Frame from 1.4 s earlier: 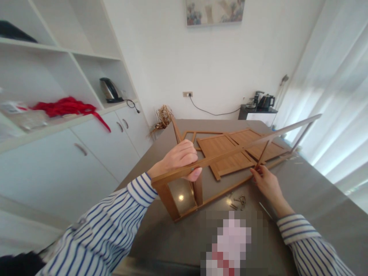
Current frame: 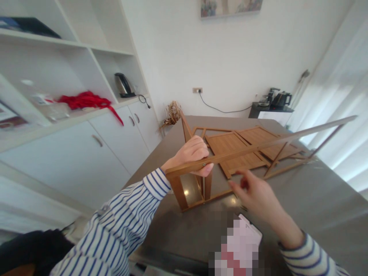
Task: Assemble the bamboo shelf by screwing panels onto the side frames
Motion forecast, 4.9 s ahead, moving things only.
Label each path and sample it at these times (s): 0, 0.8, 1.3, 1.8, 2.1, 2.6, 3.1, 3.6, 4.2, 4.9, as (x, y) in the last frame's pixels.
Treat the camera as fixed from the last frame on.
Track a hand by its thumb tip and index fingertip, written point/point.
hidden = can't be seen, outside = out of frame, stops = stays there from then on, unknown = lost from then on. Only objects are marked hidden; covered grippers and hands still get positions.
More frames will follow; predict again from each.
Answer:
bamboo ladder-like side frame: (276, 159) (278, 162) (281, 162) (282, 165) (282, 162) (281, 162) (282, 161) (282, 164) (300, 176) (296, 171)
bamboo shelf panel: (189, 137) (192, 149) (194, 150) (194, 150) (194, 151) (194, 151) (194, 151) (194, 151) (194, 151) (188, 135)
left hand: (210, 166)/(205, 162) (172, 199)/(177, 195) (197, 210)/(197, 204) (199, 212)/(199, 207) (199, 211)/(199, 206) (199, 210)/(198, 205) (198, 213)/(197, 206) (192, 214)/(187, 201) (226, 184)/(215, 148) (222, 169)/(202, 162)
right hand: (232, 182)/(236, 175) (201, 184)/(208, 193) (203, 187)/(210, 197) (199, 192)/(212, 197) (224, 195)/(225, 191) (241, 199)/(242, 200) (241, 201)/(241, 204) (229, 204)/(227, 205) (228, 209)/(221, 196) (228, 220)/(225, 223)

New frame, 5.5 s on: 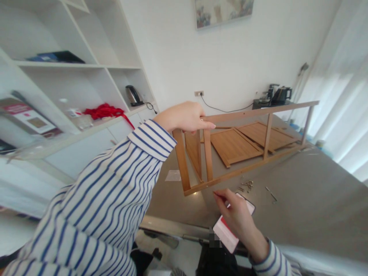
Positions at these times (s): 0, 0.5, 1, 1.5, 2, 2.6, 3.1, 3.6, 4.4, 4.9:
small metal screw: (214, 192) (208, 189) (207, 190) (207, 188) (206, 188) (206, 189) (205, 189) stops
right hand: (218, 197)/(214, 196) (212, 193)/(209, 194) (211, 194)/(207, 192) (209, 191)/(209, 191) (208, 190)/(210, 192) (209, 191)/(214, 187) (206, 190)/(210, 192) (207, 192)/(211, 192) (206, 193)/(211, 192) (238, 200)/(238, 198)

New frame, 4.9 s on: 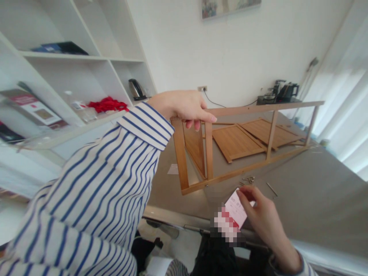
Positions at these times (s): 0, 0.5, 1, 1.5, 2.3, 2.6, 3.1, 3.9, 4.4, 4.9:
metal hex key: (271, 189) (272, 185) (250, 187) (211, 191) (210, 190) (209, 190) (214, 197) stops
right hand: (239, 195)/(239, 193) (273, 190)/(277, 196) (258, 191)/(259, 193) (217, 197)/(215, 199) (214, 196)/(214, 203) (214, 196)/(211, 197) (217, 206)/(208, 194) (215, 207)/(212, 205) (214, 210)/(212, 206) (221, 199)/(218, 193)

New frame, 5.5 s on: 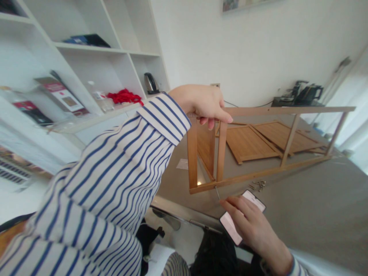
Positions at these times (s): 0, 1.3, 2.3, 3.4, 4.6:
right hand: (233, 212)/(221, 204) (224, 207)/(218, 200) (225, 209)/(218, 201) (222, 211)/(218, 201) (226, 203)/(224, 209)

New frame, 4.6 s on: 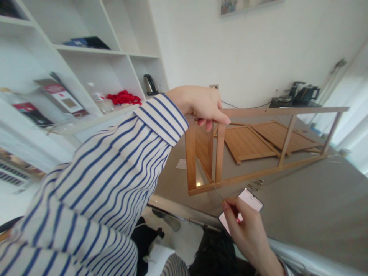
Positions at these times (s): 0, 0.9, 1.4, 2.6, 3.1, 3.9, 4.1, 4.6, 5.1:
right hand: (225, 205)/(223, 210) (221, 208)/(219, 205) (226, 205)/(224, 200) (218, 213)/(216, 201) (225, 199)/(221, 196) (226, 203)/(220, 197) (224, 205)/(218, 198) (224, 208)/(217, 200) (220, 204)/(215, 197)

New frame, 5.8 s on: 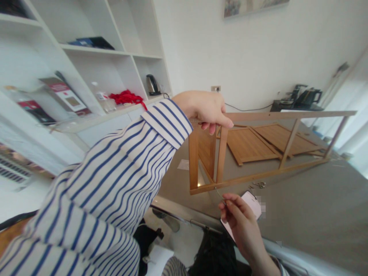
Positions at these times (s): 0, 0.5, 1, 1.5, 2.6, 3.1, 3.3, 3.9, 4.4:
right hand: (228, 201)/(224, 198) (224, 210)/(219, 203) (223, 202)/(219, 196) (219, 210)/(214, 204) (229, 196)/(226, 195) (226, 207)/(218, 199) (229, 206)/(218, 196) (225, 206)/(218, 196) (226, 204)/(219, 195)

